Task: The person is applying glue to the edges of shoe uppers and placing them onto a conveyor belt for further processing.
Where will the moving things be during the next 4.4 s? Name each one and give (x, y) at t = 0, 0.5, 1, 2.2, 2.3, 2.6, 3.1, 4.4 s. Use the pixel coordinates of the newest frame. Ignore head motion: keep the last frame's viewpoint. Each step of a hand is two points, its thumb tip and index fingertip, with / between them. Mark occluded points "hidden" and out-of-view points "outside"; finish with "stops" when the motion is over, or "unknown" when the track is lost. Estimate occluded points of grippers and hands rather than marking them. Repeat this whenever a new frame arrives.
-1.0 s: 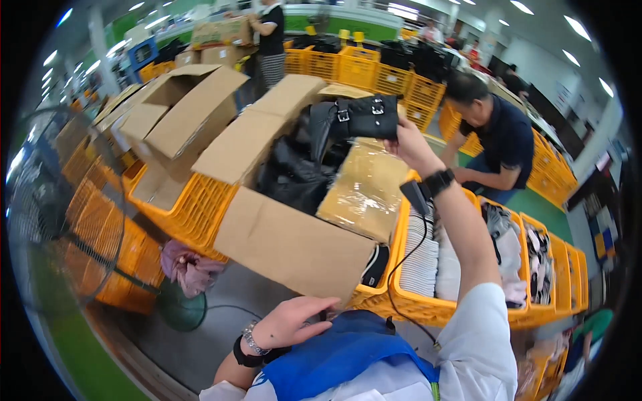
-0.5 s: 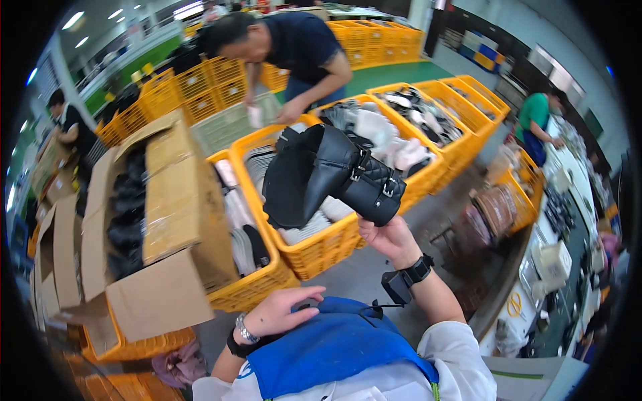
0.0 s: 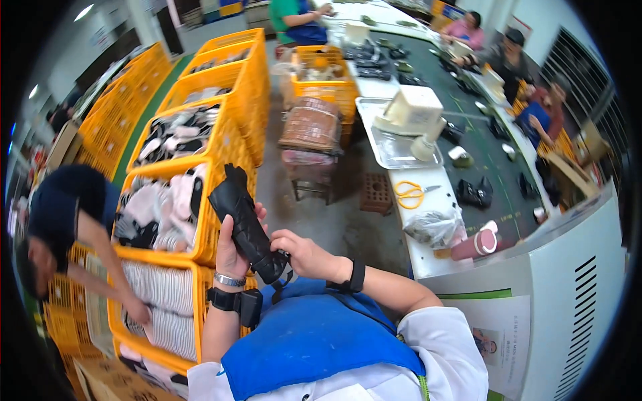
black leather boot upper with buckles: (246, 223) (338, 128) (384, 115) (385, 112) (385, 114) (380, 120) (377, 125) (380, 135)
yellow-handled scissors: (414, 193) (416, 190) (421, 210) (410, 148) (409, 150) (399, 151) (396, 159) (398, 174)
left hand: (228, 216)/(251, 204) (330, 153)/(332, 123) (365, 132)/(377, 108) (383, 103)/(395, 112) (383, 104)/(394, 112) (380, 112)/(389, 121) (381, 119)/(387, 129) (384, 127)/(387, 137)
right hand: (291, 254)/(275, 248) (408, 187)/(414, 185) (414, 210)/(431, 213) (401, 149)/(417, 137) (401, 150)/(415, 138) (394, 154)/(405, 143) (388, 161)/(401, 149) (387, 169)/(398, 167)

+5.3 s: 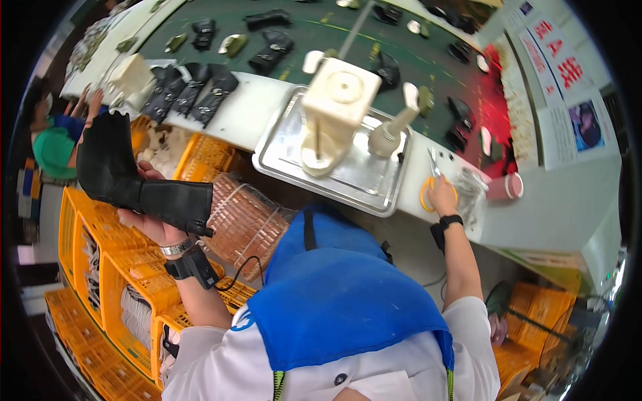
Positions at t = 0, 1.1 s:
black leather boot upper with buckles: (135, 185) (219, 83)
left hand: (125, 213)/(138, 168) (170, 96)/(217, 68)

